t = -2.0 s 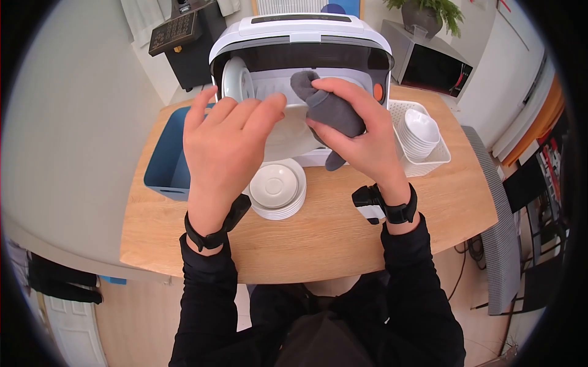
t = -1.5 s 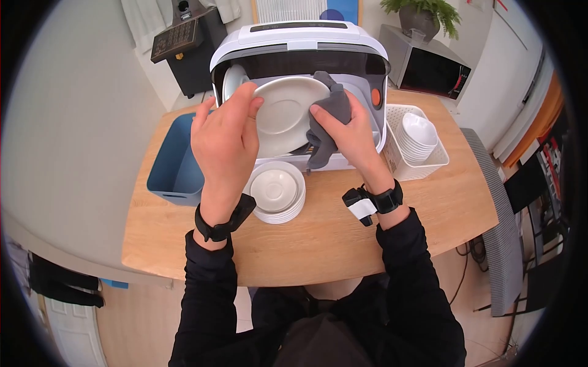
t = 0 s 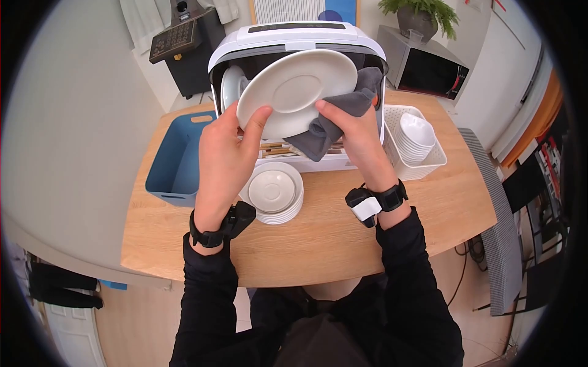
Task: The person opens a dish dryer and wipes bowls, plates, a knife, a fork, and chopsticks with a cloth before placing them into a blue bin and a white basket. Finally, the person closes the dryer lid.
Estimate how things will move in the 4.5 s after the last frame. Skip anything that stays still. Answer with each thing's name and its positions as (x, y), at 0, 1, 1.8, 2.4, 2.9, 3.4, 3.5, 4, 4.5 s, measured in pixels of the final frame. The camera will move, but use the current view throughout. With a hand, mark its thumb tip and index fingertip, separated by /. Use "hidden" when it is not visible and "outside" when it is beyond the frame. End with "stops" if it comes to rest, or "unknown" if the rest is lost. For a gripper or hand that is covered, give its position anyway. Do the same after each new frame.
round white saucer: (298, 93) (311, 77) (299, 131) (308, 98) (282, 109) (320, 158) (317, 152) (328, 174) (298, 155)
gray cloth: (333, 121) (351, 112) (340, 114) (349, 110) (353, 98) (329, 115) (326, 116) (338, 121) (320, 105)
left hand: (269, 110)/(260, 104) (276, 113)/(267, 104) (262, 131)/(260, 132) (269, 121)/(263, 106) (224, 107)/(236, 89) (283, 127)/(292, 123) (276, 122)/(286, 118) (286, 134)/(304, 136) (258, 125)/(251, 132)
right hand: (318, 104)/(324, 81) (333, 93)/(344, 76) (320, 121)/(325, 95) (331, 100)/(343, 81) (339, 119)/(340, 71) (310, 109)/(310, 108) (304, 113)/(311, 111) (322, 99)/(309, 107) (318, 106)/(340, 75)

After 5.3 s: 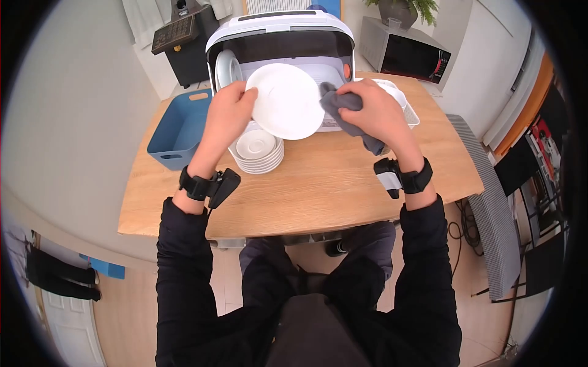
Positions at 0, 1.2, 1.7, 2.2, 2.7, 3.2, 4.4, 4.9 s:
round white saucer: (285, 101) (191, 127) (194, 133) (190, 126) stops
gray cloth: (347, 112) (340, 119) (338, 122) (337, 120) (342, 128) (349, 131) (342, 134) (340, 134)
pale blue square plate: (230, 71) (230, 71) (230, 71) (230, 71) (233, 75) (235, 75) (239, 71) (246, 68)
left hand: (254, 88)/(251, 98) (176, 130)/(177, 134) (183, 146)/(179, 147) (195, 94)/(190, 94) (234, 73)/(214, 59) (233, 72)/(217, 65) (239, 61)/(224, 51) (243, 66)/(232, 52)
right hand: (346, 111)/(343, 95) (336, 116)/(339, 98) (336, 119)/(339, 101) (333, 118)/(335, 100) (341, 127)/(342, 108) (348, 130)/(349, 113) (342, 134)/(342, 116) (340, 133)/(341, 117)

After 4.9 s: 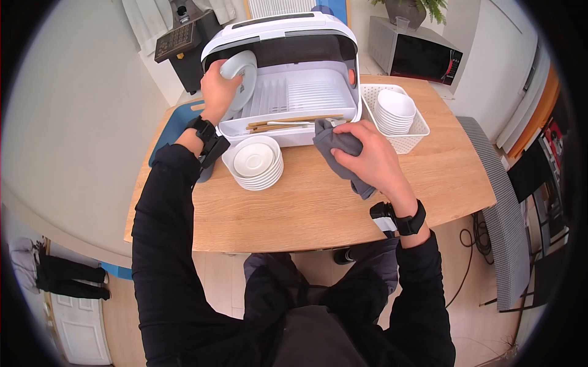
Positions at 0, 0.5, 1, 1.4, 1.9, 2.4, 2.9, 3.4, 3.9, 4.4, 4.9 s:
gray cloth: (339, 152) (343, 144) (345, 104) (323, 106) (320, 103) (303, 101) (244, 78) (274, 83) (231, 96) (286, 105) (323, 89)
pale blue square plate: (240, 80) (256, 84) (268, 86) (273, 90) (273, 89) (255, 99) (238, 93) (228, 94) (235, 94) (229, 92) (237, 94)
left hand: (239, 77)/(227, 63) (250, 92)/(245, 70) (256, 106)/(261, 90) (249, 112)/(255, 112) (233, 108)/(241, 94) (228, 92)/(226, 100) (219, 86)/(220, 89) (211, 88)/(213, 90) (215, 87)/(219, 88) (207, 84)/(212, 83) (211, 85)/(217, 83)
right hand: (338, 152)/(340, 133) (338, 141)/(342, 122) (341, 79)/(349, 78) (309, 84)/(315, 87) (309, 92)/(314, 88) (291, 89)/(306, 75) (248, 80)/(240, 70) (283, 84)/(273, 76) (236, 104)/(228, 91) (290, 123)/(273, 118) (313, 58)/(320, 61)

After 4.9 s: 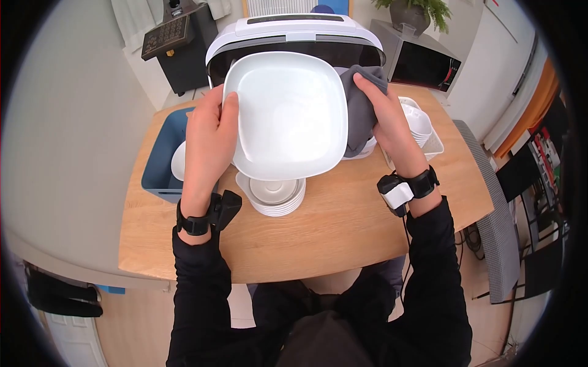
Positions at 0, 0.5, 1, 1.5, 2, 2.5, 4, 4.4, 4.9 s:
gray cloth: (361, 108) (353, 118) (339, 124) (325, 118) (329, 103) (328, 115) (339, 94) (329, 106) (331, 122)
pale blue square plate: (286, 116) (289, 123) (283, 129) (284, 131) (288, 65) (283, 105) (291, 130) (293, 135) (293, 146)
left hand: (233, 95)/(237, 91) (240, 99)/(243, 96) (243, 108)/(246, 91) (259, 108)/(252, 89) (251, 92)/(247, 77) (249, 115)/(252, 90) (269, 109)/(271, 87) (271, 110)/(272, 90) (269, 116)/(270, 100)
right hand: (358, 74)/(355, 74) (351, 100)/(339, 79) (318, 101)/(313, 91) (302, 98)/(300, 71) (347, 46)/(340, 46) (314, 85)/(309, 59) (357, 30)/(374, 14) (340, 38)/(341, 35) (328, 119)/(319, 90)

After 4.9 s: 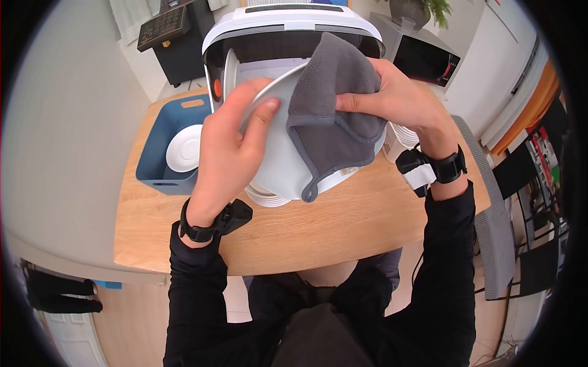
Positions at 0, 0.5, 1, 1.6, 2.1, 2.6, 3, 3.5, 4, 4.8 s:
gray cloth: (334, 110) (340, 68) (342, 94) (345, 105) (334, 92) (337, 85) (349, 82) (329, 98) (343, 100) (287, 109)
pale blue square plate: (294, 133) (301, 69) (301, 98) (297, 108) (295, 103) (295, 103) (305, 100) (284, 97) (296, 81) (282, 72)
left hand: (270, 102)/(271, 85) (276, 89)/(268, 75) (248, 112)/(264, 90) (260, 100)/(273, 79) (257, 96)/(264, 83) (251, 82)/(258, 57) (256, 98)/(265, 80) (252, 99)/(261, 79) (259, 85)/(255, 75) (238, 81)/(238, 76)
right hand: (332, 106)/(322, 78) (359, 52)/(353, 40) (341, 100)/(336, 71) (348, 127)/(342, 110) (337, 112)/(328, 89) (342, 115)/(335, 99) (357, 103)/(350, 85) (332, 112)/(323, 87) (365, 91)/(362, 65) (297, 114)/(280, 99)

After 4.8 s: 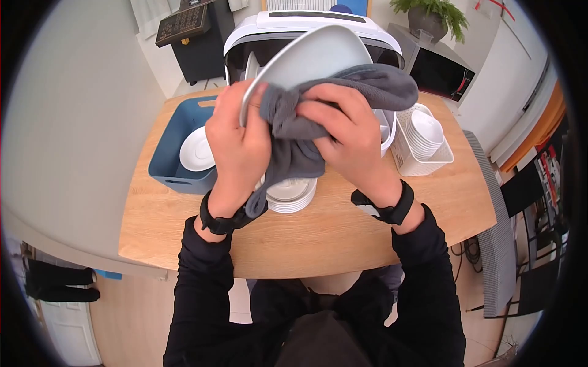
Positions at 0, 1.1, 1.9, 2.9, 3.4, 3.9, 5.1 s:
gray cloth: (308, 119) (420, 83) (389, 99) (355, 130) (356, 132) (354, 132) (364, 123)
pale blue square plate: (305, 83) (330, 105) (287, 83) (180, 124) (195, 132) (195, 139) (197, 144)
left hand: (262, 89)/(261, 83) (269, 83)/(274, 89) (222, 69)/(226, 74) (147, 111)/(145, 117) (164, 121)/(162, 129) (162, 136)/(157, 134) (177, 128)/(169, 120)
right hand: (317, 124)/(302, 109) (376, 123)/(373, 100) (394, 100)/(382, 79) (379, 122)/(367, 104) (378, 123)/(367, 105) (376, 123)/(365, 106) (387, 113)/(380, 94)

